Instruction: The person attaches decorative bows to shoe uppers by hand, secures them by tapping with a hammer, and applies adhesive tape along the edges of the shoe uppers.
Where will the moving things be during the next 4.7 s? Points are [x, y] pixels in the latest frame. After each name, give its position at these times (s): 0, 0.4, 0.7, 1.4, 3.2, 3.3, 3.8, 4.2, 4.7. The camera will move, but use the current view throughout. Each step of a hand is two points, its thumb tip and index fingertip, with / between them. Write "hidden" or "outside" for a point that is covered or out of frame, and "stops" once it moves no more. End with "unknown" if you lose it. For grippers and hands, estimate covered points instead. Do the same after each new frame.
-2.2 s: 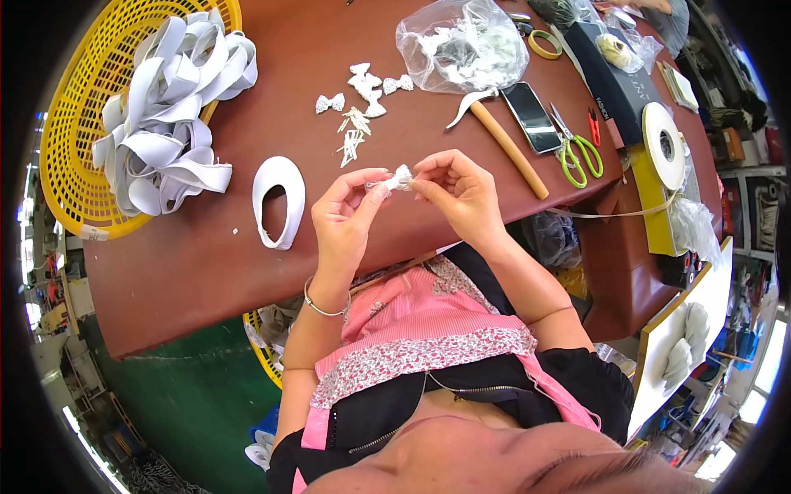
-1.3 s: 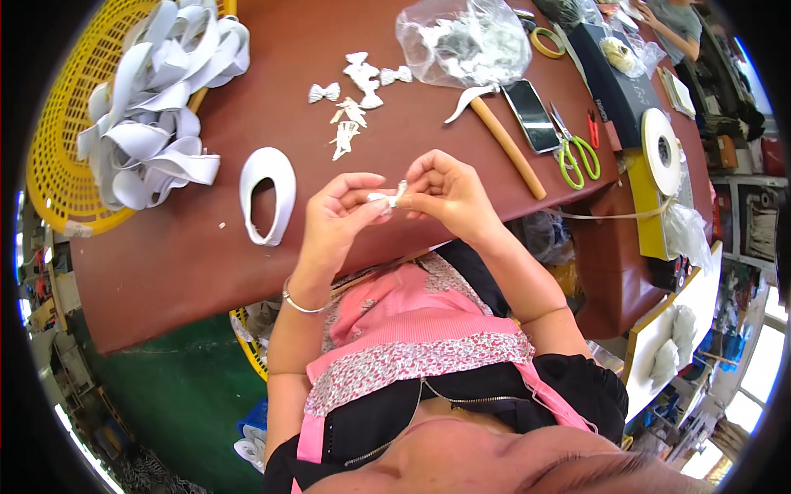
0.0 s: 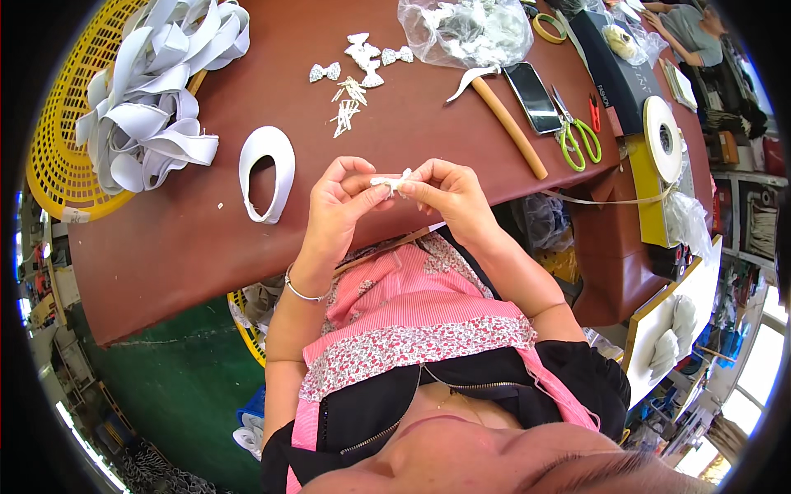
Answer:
small white glittery bow: [393, 183] [401, 196] [402, 190] [397, 199] [396, 210] stops
left hand: [379, 185]/[371, 168] [386, 187]/[378, 172] [396, 193]/[383, 173] [396, 215]/[392, 188] [395, 224]/[390, 200] [395, 225]/[390, 201] [390, 225]/[386, 207] [383, 220]/[381, 207] [379, 217]/[375, 202]
right hand: [404, 183]/[408, 188] [408, 187]/[403, 186] [407, 189]/[398, 184] [402, 200]/[396, 194] [400, 209]/[398, 207] [400, 209]/[398, 207] [398, 210]/[396, 209] [393, 212]/[391, 207] [395, 213]/[387, 197]

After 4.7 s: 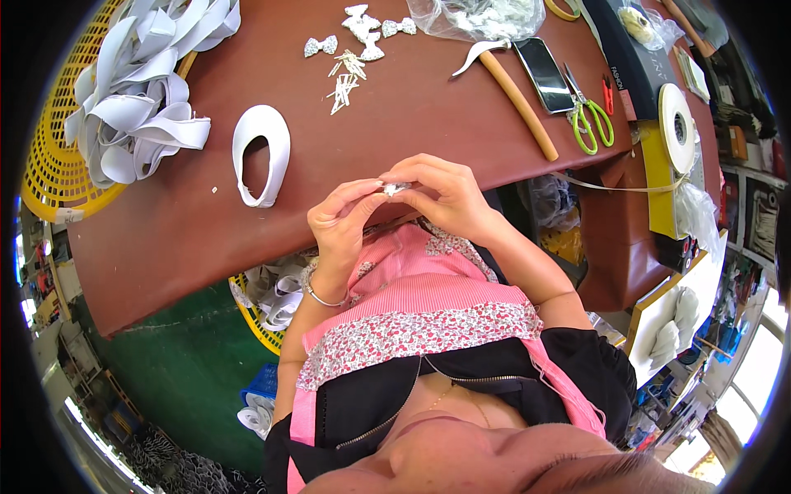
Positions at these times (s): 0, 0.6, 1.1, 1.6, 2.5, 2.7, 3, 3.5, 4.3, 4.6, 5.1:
small white glittery bow: [395, 188] [397, 184] [397, 189] [400, 183] [456, 138] [517, 92] [410, 55] [380, 122] [399, 133] [385, 138] [387, 146]
white shoe upper: [262, 133] [262, 133] [262, 133] [255, 133] [347, 168] [352, 170] [374, 167] [378, 176] [378, 164] [367, 169] [367, 187]
left hand: [379, 198]/[375, 182] [381, 195]/[376, 184] [379, 190]/[374, 190] [299, 157]/[275, 140] [331, 178]/[330, 137] [337, 176]/[331, 138] [356, 179]/[349, 136] [356, 184]/[352, 148] [358, 177]/[352, 145] [356, 186]/[357, 183] [362, 193]/[342, 178]
right hand: [396, 194]/[387, 177] [399, 185]/[393, 175] [398, 195]/[393, 180] [402, 185]/[400, 177] [456, 137]/[458, 131] [520, 82]/[520, 80] [421, 51]/[421, 44] [379, 119]/[380, 112] [392, 135]/[396, 129] [380, 136]/[381, 130] [378, 150]/[379, 144]

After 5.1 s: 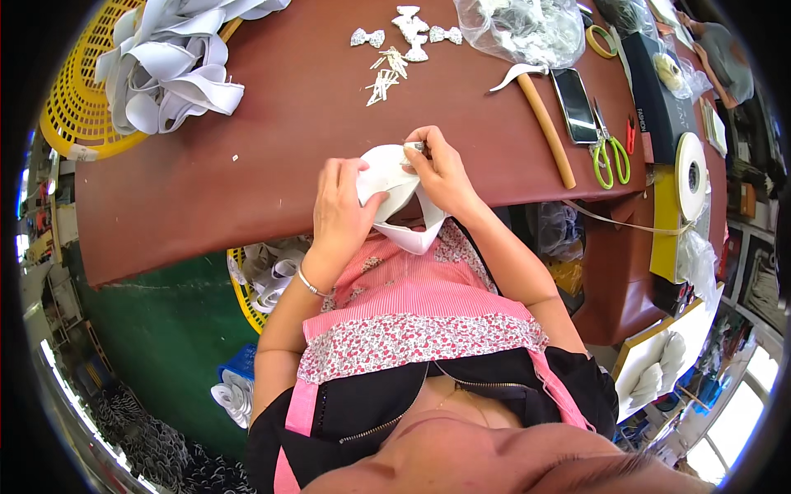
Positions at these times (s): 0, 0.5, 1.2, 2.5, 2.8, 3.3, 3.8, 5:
small white glittery bow: [415, 148] [408, 204] [418, 211] [410, 207] [406, 210] [404, 217] [406, 221] [417, 234]
white shoe upper: [391, 184] [398, 190] [405, 199] [410, 191] [409, 192] [400, 204] [416, 208] [419, 213]
left hand: [384, 189]/[367, 170] [387, 198]/[381, 181] [395, 207]/[395, 202] [397, 219]/[392, 199] [396, 219]/[393, 203] [387, 219]/[387, 207] [406, 233]/[397, 212] [396, 232]/[409, 216]
right hand: [407, 150]/[408, 145] [404, 209]/[405, 195] [414, 216]/[419, 203] [411, 209]/[414, 200] [413, 207]/[414, 198] [417, 214]/[415, 207] [419, 221]/[420, 214] [431, 233]/[429, 225]

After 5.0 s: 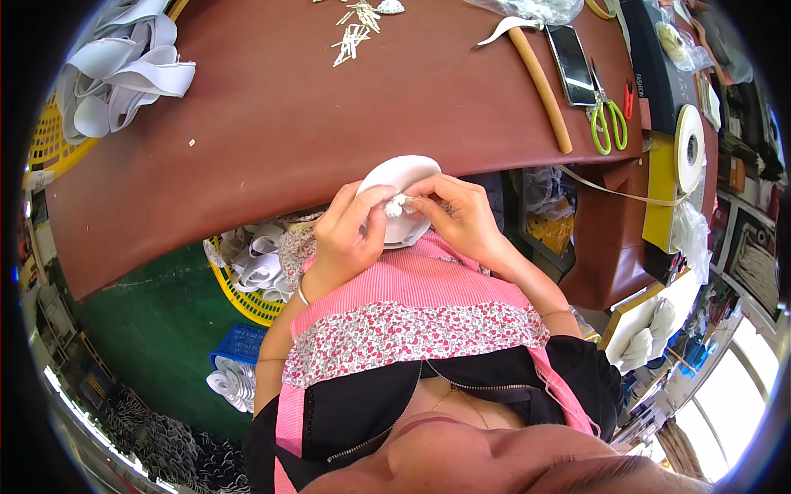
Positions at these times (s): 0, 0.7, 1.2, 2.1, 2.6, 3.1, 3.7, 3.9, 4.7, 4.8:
small white glittery bow: [398, 205] [402, 206] [414, 198] [408, 191] [392, 197] [405, 197] [407, 210] stops
white shoe upper: [399, 182] [396, 179] [401, 178] [381, 163] [382, 161] [382, 159] [379, 166] stops
left hand: [374, 204]/[388, 186] [388, 203]/[389, 192] [386, 203]/[395, 192] [389, 196]/[383, 186] [377, 191]/[371, 189] [387, 193]/[382, 190] [388, 209]/[379, 203] [388, 213]/[382, 187] [390, 217]/[385, 199] [390, 217]/[385, 200]
right hand: [414, 203]/[411, 194] [408, 208]/[408, 192] [403, 206]/[409, 190] [410, 199]/[410, 177] [410, 200]/[400, 184] [400, 204]/[398, 183] [402, 216]/[400, 197] [403, 216]/[403, 201] stops

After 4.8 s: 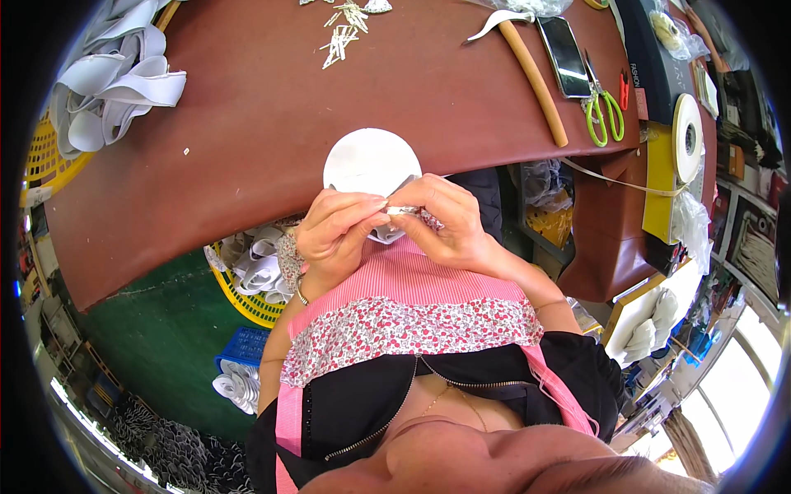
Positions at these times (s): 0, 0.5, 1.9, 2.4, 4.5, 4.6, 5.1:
small white glittery bow: [400, 211] [400, 188] [395, 186] [395, 183] [379, 215] [397, 210] hidden
white shoe upper: [372, 167] [372, 172] [384, 172] [388, 167] [384, 204] [387, 206] [397, 237]
left hand: [386, 218]/[380, 202] [362, 187]/[343, 157] [373, 192]/[366, 182] [376, 199]/[371, 183] [383, 217]/[371, 196] [385, 221]/[371, 199] [397, 247]/[383, 224]
right hand: [396, 217]/[397, 205] [394, 194]/[397, 180] [386, 189]/[393, 177] [385, 186]/[393, 174] [396, 208]/[394, 198] [399, 208]/[399, 198] [422, 226]/[410, 212]

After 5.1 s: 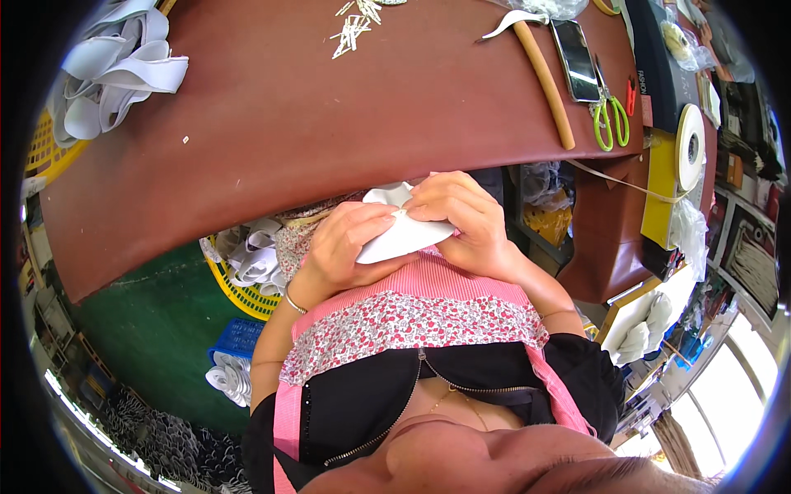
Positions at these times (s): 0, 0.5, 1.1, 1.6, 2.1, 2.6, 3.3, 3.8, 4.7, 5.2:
small white glittery bow: hidden hidden hidden hidden hidden hidden hidden [398, 220] [381, 210] hidden
white shoe upper: [403, 233] [401, 231] [401, 233] [406, 231] [404, 232] [397, 233] [396, 225] [411, 216] [401, 209] [311, 100]
left hand: [402, 243]/[390, 220] [396, 242]/[382, 222] [387, 242]/[386, 226] [397, 237]/[397, 214] [386, 237]/[393, 215] [380, 231]/[382, 213] [377, 223]/[386, 202] [401, 221]/[399, 192] [393, 214]/[387, 199] [311, 142]/[307, 113]
right hand: [428, 222]/[417, 209] [432, 217]/[416, 209] [415, 232]/[405, 205] [425, 223]/[415, 204] [426, 224]/[404, 201] [423, 227]/[402, 211] [420, 217]/[400, 204] [430, 202]/[430, 193] [406, 204]/[407, 186] [513, 78]/[534, 58]

